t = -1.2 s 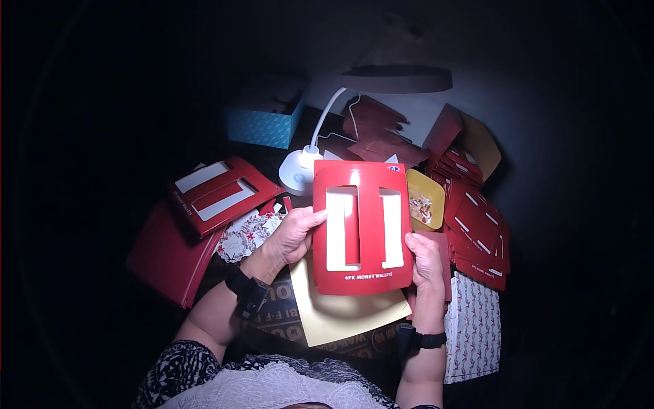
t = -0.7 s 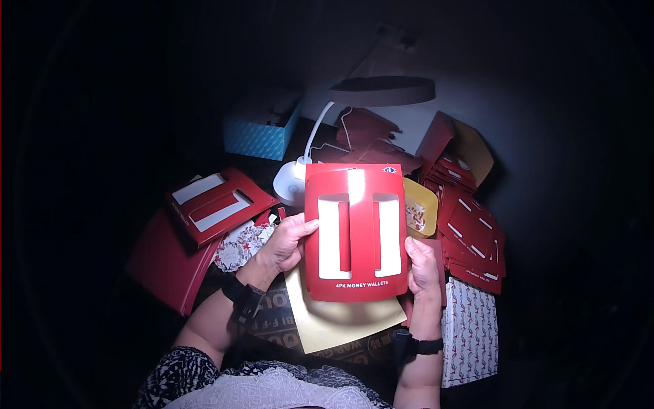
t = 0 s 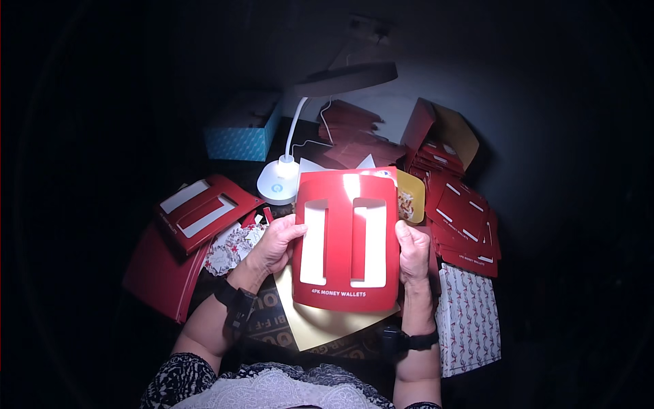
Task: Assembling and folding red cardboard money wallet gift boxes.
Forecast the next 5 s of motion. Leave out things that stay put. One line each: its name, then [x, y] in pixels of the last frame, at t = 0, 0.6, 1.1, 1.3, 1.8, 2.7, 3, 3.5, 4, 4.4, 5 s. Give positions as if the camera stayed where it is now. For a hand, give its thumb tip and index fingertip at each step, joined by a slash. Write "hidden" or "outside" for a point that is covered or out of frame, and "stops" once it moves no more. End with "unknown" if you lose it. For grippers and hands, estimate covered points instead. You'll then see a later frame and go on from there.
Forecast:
red money wallet box with two windows: [345, 239] [358, 238] [343, 261] [345, 267] [350, 277] [349, 230] [345, 240] [351, 238] stops
left hand: [307, 227]/[318, 220] [323, 243]/[331, 225] [323, 255]/[335, 238] [327, 257]/[337, 245] [351, 254]/[365, 237] [288, 212]/[289, 212] [287, 217]/[300, 226] [296, 229]/[306, 230] [307, 229]/[310, 230] [308, 229]/[312, 227] [311, 233]/[312, 228]
right hand: [396, 226]/[385, 235] [421, 220]/[410, 215] [424, 218]/[419, 210] [416, 213]/[407, 207] [405, 204]/[395, 208] [415, 219]/[392, 218] [410, 231]/[396, 228] [398, 239]/[389, 233] [393, 242]/[387, 243] [394, 243]/[388, 243] [391, 241]/[382, 241]

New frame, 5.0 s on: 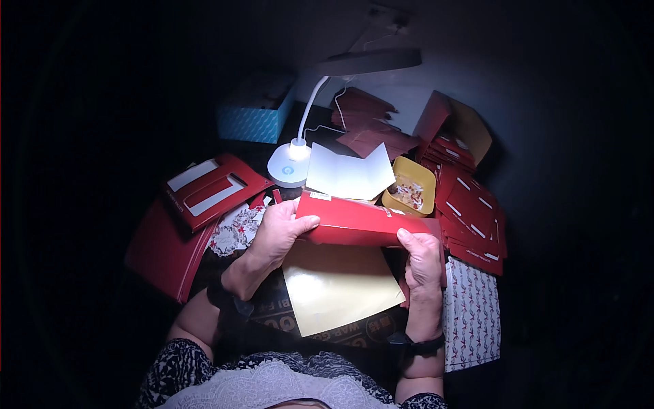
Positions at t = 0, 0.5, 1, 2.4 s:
red money wallet box with two windows: [364, 223] [362, 218] [369, 197] [336, 252]
left hand: [321, 217]/[322, 212] [312, 212]/[316, 206] [317, 208]/[322, 202] [324, 265]/[344, 236]
right hand: [401, 230]/[392, 230] [404, 231]/[397, 227] [409, 216]/[387, 214] [354, 264]/[344, 251]

